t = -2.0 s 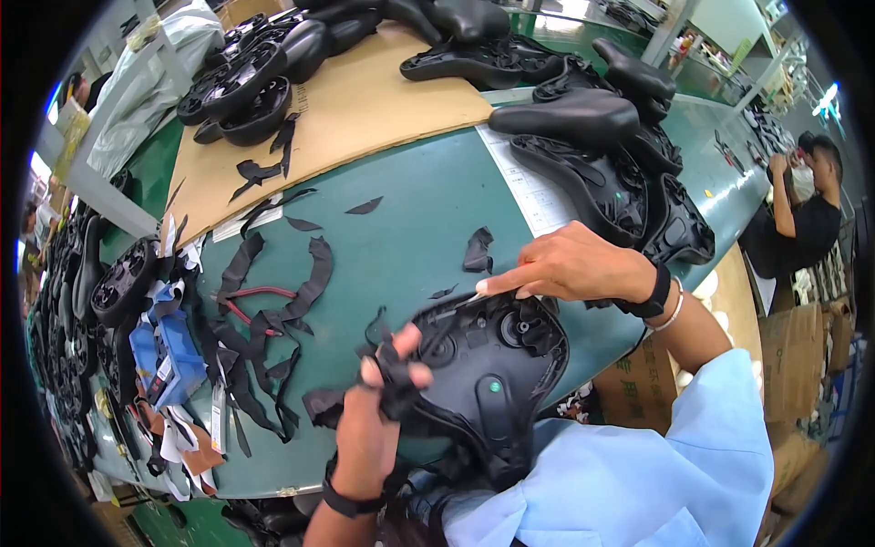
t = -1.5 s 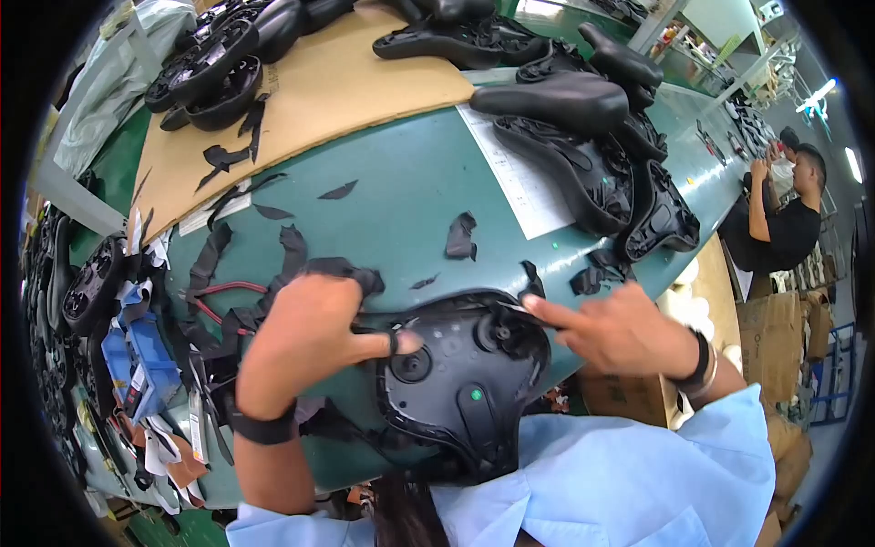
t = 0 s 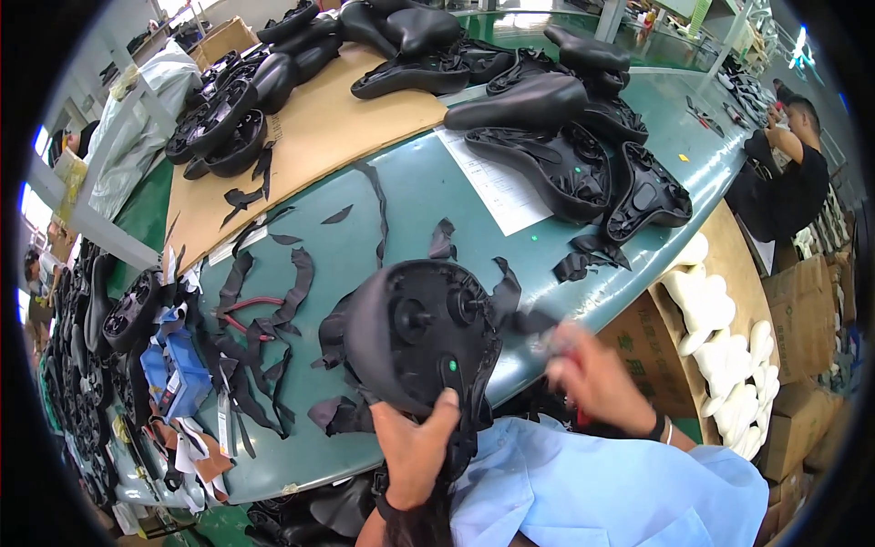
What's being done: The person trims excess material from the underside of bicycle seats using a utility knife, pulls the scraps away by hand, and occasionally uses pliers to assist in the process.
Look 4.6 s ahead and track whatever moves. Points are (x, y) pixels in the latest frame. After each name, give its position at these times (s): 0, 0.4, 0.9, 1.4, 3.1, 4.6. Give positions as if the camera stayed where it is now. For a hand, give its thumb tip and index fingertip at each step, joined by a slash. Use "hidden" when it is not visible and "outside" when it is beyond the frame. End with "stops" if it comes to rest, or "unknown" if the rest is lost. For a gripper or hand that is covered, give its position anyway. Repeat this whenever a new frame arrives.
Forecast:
red utility knife: (567, 369) (505, 209) (464, 77) (442, 290) (434, 299) (436, 291)
black bicycle seat: (424, 349) (298, 313) (225, 193) stops
black bicycle seat: (410, 78) (410, 78) (420, 73) (372, 232) (410, 390) (450, 369)
left hand: (451, 391)/(429, 365) (236, 324)/(253, 303) (432, 290)/(420, 284) (335, 263)/(343, 261) (428, 353)/(410, 338) (335, 342)/(380, 337)
right hand: (552, 365)/(562, 313) (490, 239)/(500, 206) (448, 72)/(457, 72) (429, 304)/(420, 286) (456, 330)/(443, 259) (486, 276)/(439, 280)

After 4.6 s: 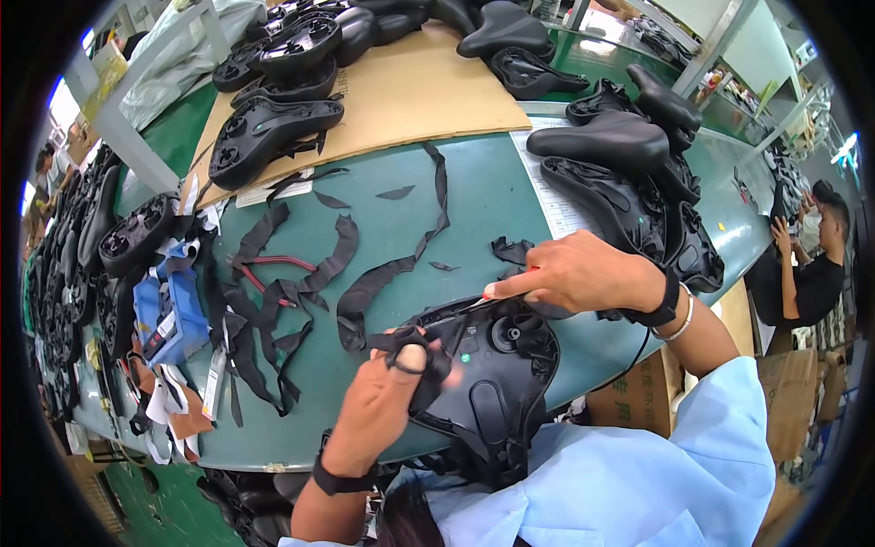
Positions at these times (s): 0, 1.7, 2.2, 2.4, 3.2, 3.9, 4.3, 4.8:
red utility knife: (485, 299) (556, 348) (565, 342) (542, 410) (580, 389) (563, 247) (570, 310) (729, 248)
black bicycle seat: (485, 383) (459, 395) (439, 352) (440, 351) (441, 346) (305, 238) (211, 114) (211, 114)
long black trim strip: (414, 253) (414, 253) (414, 253) (414, 253) (414, 253) (414, 253) (475, 272) hidden
wide black trim scrap: (547, 302) (547, 302) (547, 302) (547, 302) (547, 302) (547, 302) (561, 341) hidden
left hand: (388, 337)/(426, 337) (276, 242)/(236, 208) (484, 416)/(454, 391) (475, 395)/(460, 377) (500, 359)/(478, 352) (251, 243)/(261, 259) (542, 400)/(536, 353) (583, 345)/(578, 347)
right hand: (537, 297)/(493, 289) (523, 404)/(562, 324) (562, 366)/(569, 309) (557, 425)/(535, 406) (602, 390)/(562, 397) (555, 266)/(558, 240) (568, 342)/(560, 315) (719, 247)/(727, 260)

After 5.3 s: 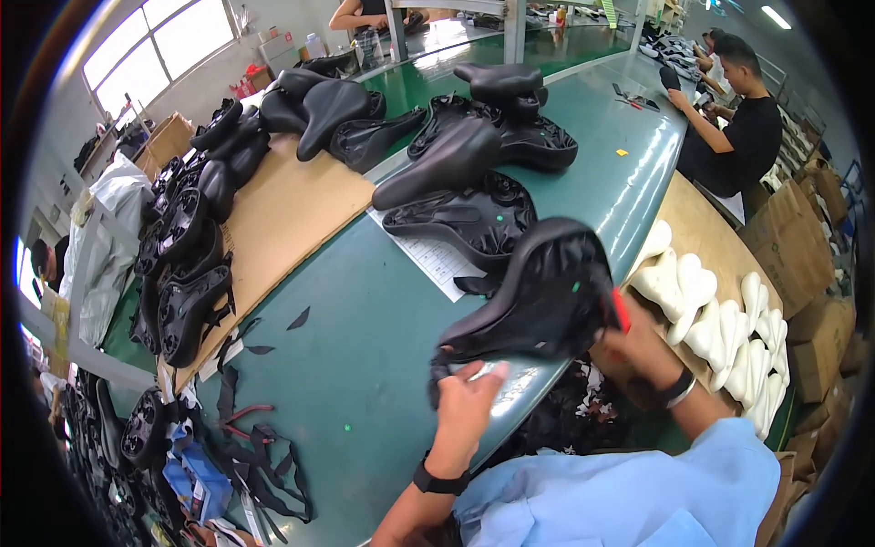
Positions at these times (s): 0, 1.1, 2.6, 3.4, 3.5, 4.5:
red utility knife: (619, 310) (452, 367) (447, 403) (399, 360) (420, 350) (520, 453)
black bicycle seat: (540, 294) (379, 428) (375, 448) (411, 441) (398, 442) (116, 290)
left hand: (504, 371)/(454, 347) (325, 387)/(324, 406) (287, 416)/(289, 409) (290, 463)/(324, 442) (244, 485)/(283, 470) (158, 468)/(152, 444)
right hand: (601, 337)/(600, 298) (484, 377)/(433, 378) (483, 419)/(446, 390) (426, 359)/(384, 368) (452, 363)/(405, 370) (532, 463)/(517, 427)

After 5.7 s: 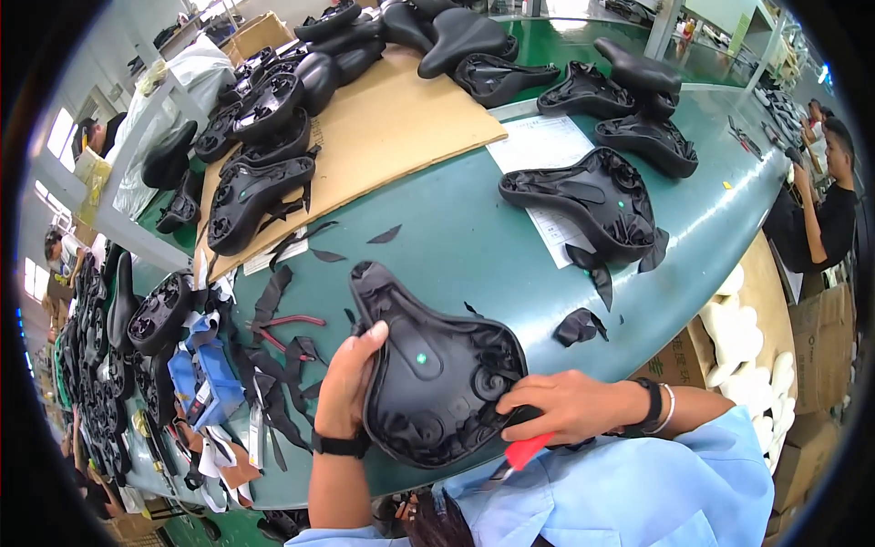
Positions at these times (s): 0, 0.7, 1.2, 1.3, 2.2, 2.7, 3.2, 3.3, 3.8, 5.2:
red utility knife: (520, 455) (535, 396) (545, 263) (552, 270) (534, 353) (516, 374) (493, 337) (506, 334) (481, 337) (525, 336)
black bicycle seat: (435, 376) (431, 402) (436, 423) (435, 422) (432, 415) (433, 402) (428, 383) (427, 385) (421, 373) (457, 408)
looped black trim strip: hidden hidden hidden hidden (405, 348) (338, 379) (420, 329) (417, 335) (335, 304) (408, 243)
left hand: (375, 323)/(396, 335) (379, 348)/(372, 358) (360, 405)/(330, 395) (387, 405)/(354, 389) (445, 349)/(437, 363) (311, 377)/(358, 353) (417, 338)/(403, 342) (422, 337)/(409, 340) (333, 295)/(353, 284) (402, 264)/(415, 283)
right hand: (533, 431)/(515, 424) (548, 428)/(536, 382) (533, 305)/(536, 243) (535, 317)/(539, 242) (548, 382)/(534, 341) (544, 402)/(526, 360) (522, 360)/(498, 321) (520, 357)/(498, 316) (520, 357)/(490, 322) (560, 356)/(521, 325)

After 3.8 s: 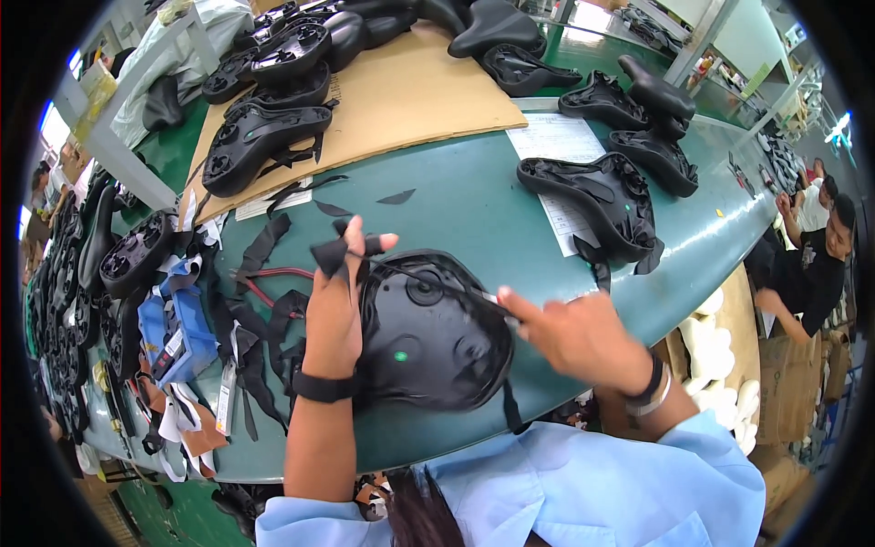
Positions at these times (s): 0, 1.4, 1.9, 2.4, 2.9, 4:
red utility knife: (495, 306) (538, 311) (558, 335) (557, 349) (557, 319) (321, 409)
black bicycle seat: (431, 335) (466, 375) (470, 371) (472, 358) (462, 356) (93, 248)
looped black trim strip: (342, 253) (440, 198) (396, 268) stops
left hand: (354, 236)/(371, 232) (446, 211)/(452, 234) (370, 369)/(328, 356) (490, 394)/(449, 360) (465, 396)/(448, 371) (313, 407)/(326, 387)
right hand: (530, 332)/(508, 291) (568, 336)/(538, 299) (576, 362)/(562, 313) (564, 381)/(567, 333) (547, 359)/(578, 287) (289, 302)/(292, 274)

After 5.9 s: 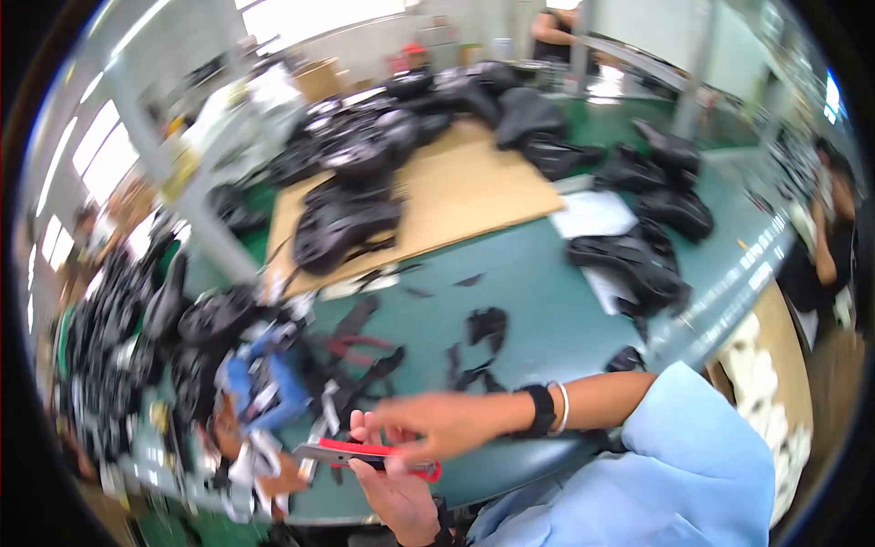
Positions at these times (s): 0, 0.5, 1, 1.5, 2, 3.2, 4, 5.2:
red utility knife: (372, 457) (700, 251) (630, 361) (591, 364) (625, 395) (579, 383) (543, 357) (636, 432)
black bicycle seat: (632, 264) (635, 267) (533, 382) (513, 406) (506, 440) (520, 415) (556, 415) (553, 432)
looped black trim strip: (481, 342) (520, 351) hidden hidden hidden hidden hidden hidden
left hand: (360, 460)/(371, 422) (605, 419)/(584, 379) (505, 347)/(509, 356) (496, 346)/(479, 365) (470, 395)/(461, 408) (504, 382)/(506, 378) (485, 412)/(487, 399) (354, 335)/(333, 357)
right hand: (398, 462)/(373, 422) (684, 271)/(693, 268) (625, 378)/(623, 356) (609, 376)/(577, 366) (610, 429)/(610, 378) (598, 401)/(584, 368) (577, 354)/(545, 351) (646, 441)/(643, 410)

